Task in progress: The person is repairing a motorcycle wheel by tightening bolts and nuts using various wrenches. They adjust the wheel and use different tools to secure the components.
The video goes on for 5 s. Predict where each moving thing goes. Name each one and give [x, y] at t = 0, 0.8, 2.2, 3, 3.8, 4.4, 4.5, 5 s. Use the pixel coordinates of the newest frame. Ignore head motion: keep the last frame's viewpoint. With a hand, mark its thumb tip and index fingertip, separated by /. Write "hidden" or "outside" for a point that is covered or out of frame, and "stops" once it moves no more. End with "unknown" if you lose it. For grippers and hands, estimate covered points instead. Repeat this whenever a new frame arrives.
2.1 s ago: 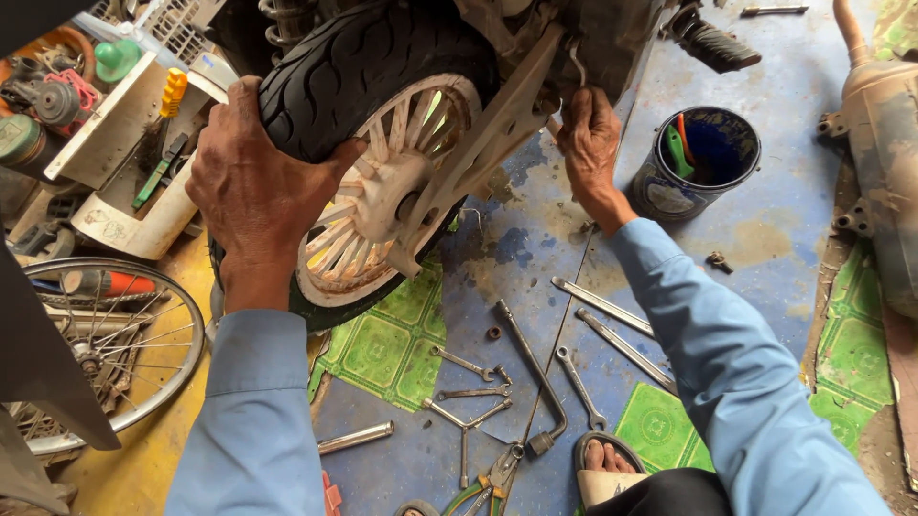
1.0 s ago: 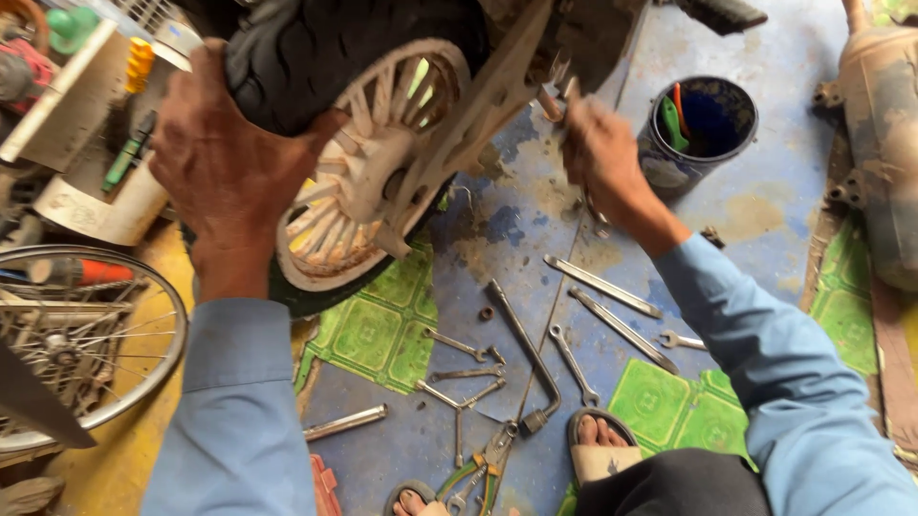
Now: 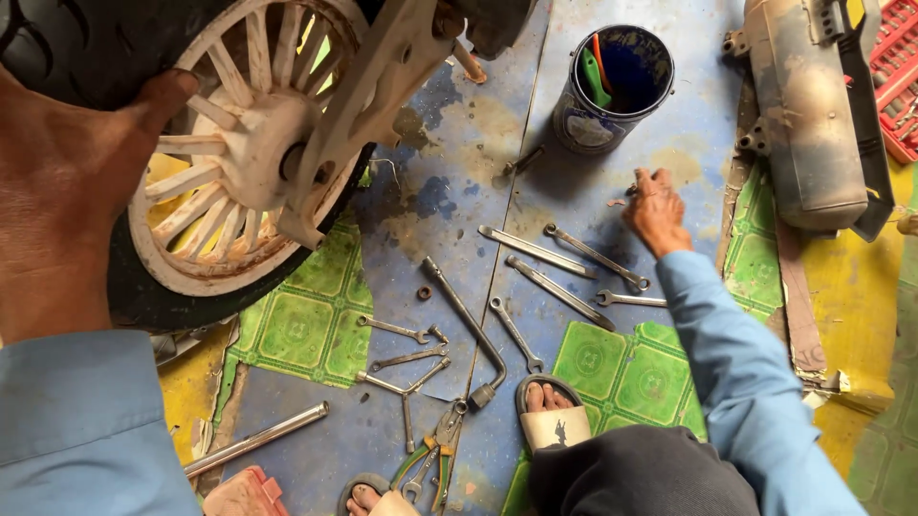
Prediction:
short dark bolt: [633, 189] [541, 154] [458, 43] stops
left hand: [154, 114]/[48, 58] [154, 97]/[6, 13] [182, 88]/[6, 10] [181, 92]/[6, 5] [182, 92]/[3, 11] [178, 91]/[10, 18] stops
right hand: [623, 194]/[627, 169] [539, 156]/[541, 152] [456, 44]/[458, 38] [462, 27]/[450, 61] [457, 43]/[457, 44] [466, 35]/[450, 60] [468, 37]/[456, 57] [461, 31]/[449, 57]

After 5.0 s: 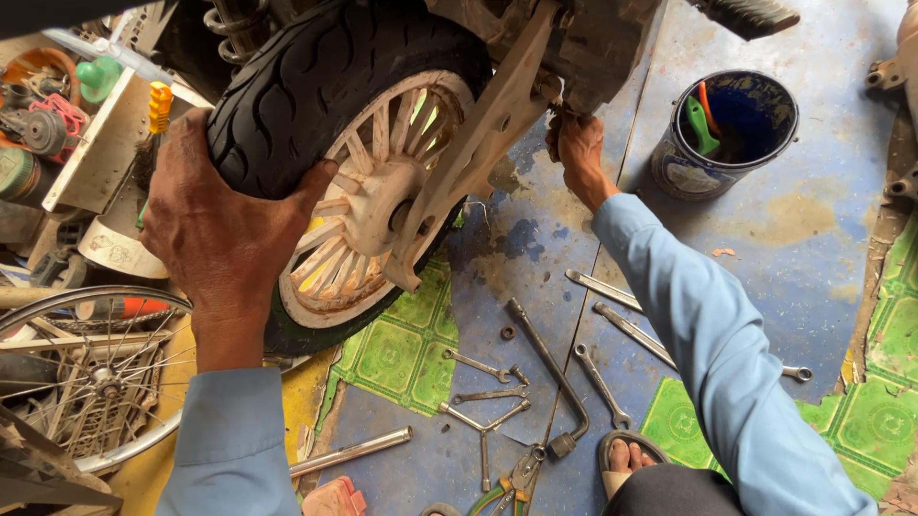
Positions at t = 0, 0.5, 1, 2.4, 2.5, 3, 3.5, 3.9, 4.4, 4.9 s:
offset ring wrench: hidden hidden [653, 284] [566, 166] [569, 159] [548, 158] [563, 197] [595, 237] [587, 220] [587, 220]
right hand: [562, 89]/[548, 113] [553, 94]/[549, 105] [572, 191]/[582, 203] [552, 127]/[554, 129] [551, 122]/[556, 123] [558, 103]/[539, 119] [568, 128]/[555, 144] [569, 225]/[578, 226] [552, 108]/[559, 103] [560, 92]/[548, 116]

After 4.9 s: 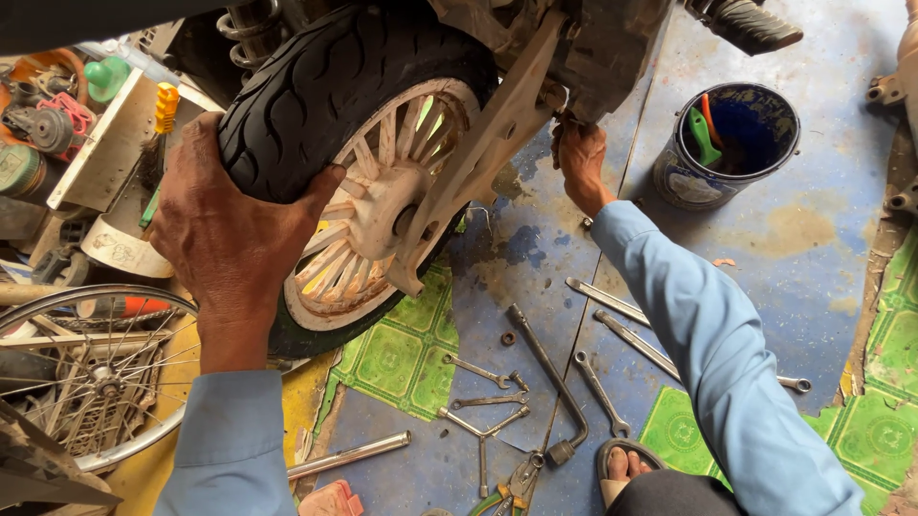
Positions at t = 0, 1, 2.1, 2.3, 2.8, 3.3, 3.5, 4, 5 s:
offset ring wrench: [588, 224] [588, 224] [588, 224] [588, 224] [637, 240] [654, 260] stops
rusty axle nut: [508, 338] [508, 338] [508, 338] [508, 338] [508, 338] [508, 338] [504, 343] [525, 300] [532, 306]
left hand: [332, 176]/[228, 130] [335, 171]/[226, 126] [333, 175]/[230, 128] [332, 176]/[227, 130] [325, 175]/[235, 138] [318, 179]/[237, 147] [323, 175]/[235, 145] [330, 182]/[229, 135] [318, 180]/[228, 132]
right hand: [565, 101]/[553, 124] [563, 101]/[552, 116] [562, 100]/[550, 121] [565, 107]/[552, 130] [609, 225]/[615, 219] [555, 303]/[540, 291] [510, 341]/[495, 331] [522, 306]/[519, 288] [544, 306]/[533, 294]

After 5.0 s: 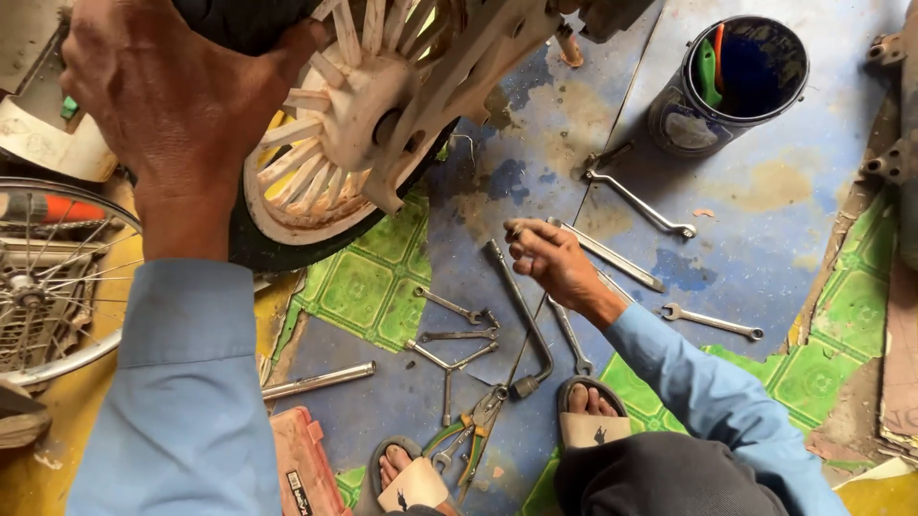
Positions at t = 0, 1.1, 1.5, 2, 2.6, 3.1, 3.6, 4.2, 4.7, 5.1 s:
rusty axle nut: [515, 232] [454, 315] [442, 261] [430, 162] [421, 160] [418, 165] [416, 165] [407, 159] stops
left hand: [285, 47]/outside [304, 29]/outside [308, 31]/outside [313, 23]/outside stops
right hand: [524, 238]/[512, 226] [493, 319]/[458, 300] [464, 273]/[447, 257] [436, 176]/[444, 160] [414, 159]/[426, 139] [413, 161]/[422, 137] [412, 154]/[423, 140] [424, 129]/[424, 154] [410, 153]/[426, 155] [431, 126]/[417, 169]

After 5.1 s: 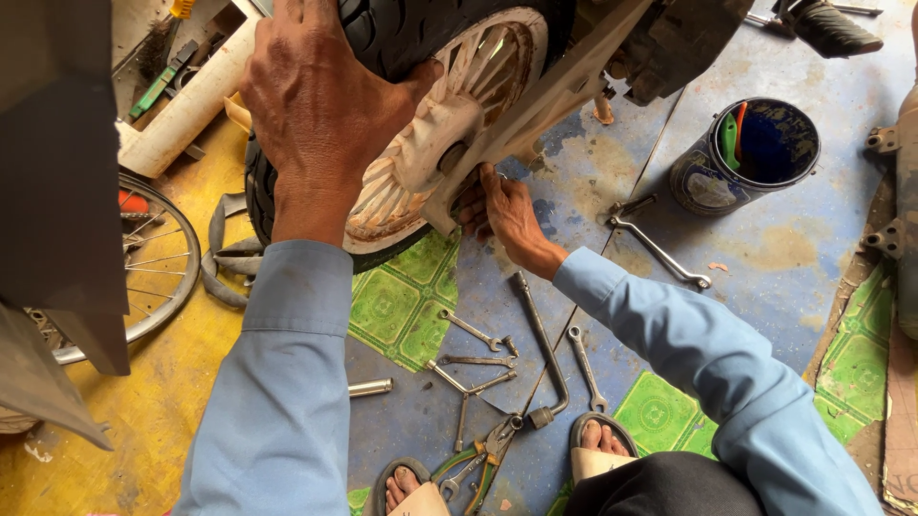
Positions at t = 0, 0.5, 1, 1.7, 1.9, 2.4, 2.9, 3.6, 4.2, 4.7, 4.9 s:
right hand: [487, 162]/[465, 200] [478, 170]/[469, 192] [481, 171]/[478, 184] [470, 177]/[471, 194] [480, 167]/[464, 202] [488, 161]/[474, 193] [469, 186]/[482, 172] [487, 163]/[464, 198] [470, 197]/[487, 168] [467, 184]/[478, 187] [470, 175]/[466, 196]

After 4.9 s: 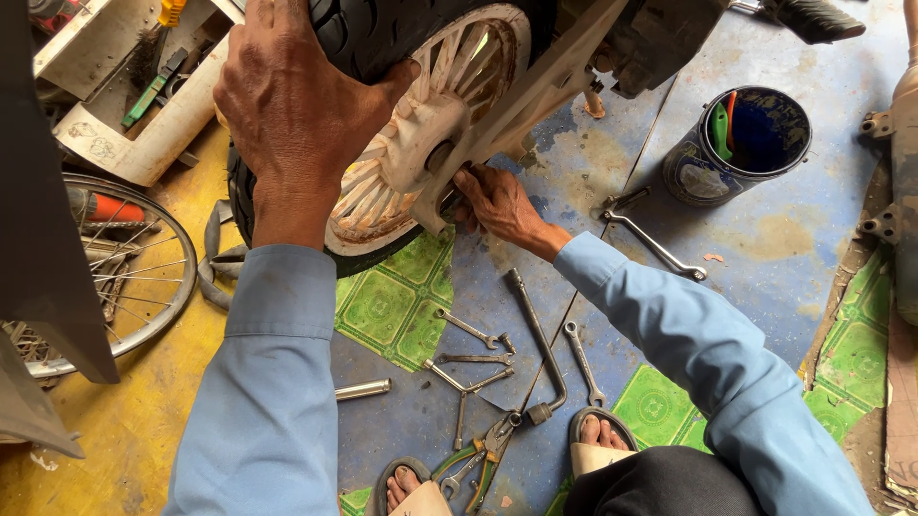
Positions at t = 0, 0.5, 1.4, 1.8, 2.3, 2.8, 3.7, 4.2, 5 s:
left hand: [402, 63]/outside [401, 62]/outside [405, 60]/[313, 3] [405, 59]/[312, 4] [405, 63]/[315, 5] [406, 61]/[313, 6] [406, 60]/[312, 6] [407, 59]/[313, 8] [407, 61]/[321, 17]
right hand: [458, 172]/[456, 194] [476, 163]/[454, 198] [457, 173]/[461, 192] [475, 161]/[454, 194] [462, 194]/[474, 165] [459, 182]/[472, 184] [457, 190]/[472, 175] [458, 182]/[469, 175] [473, 162]/[458, 191]

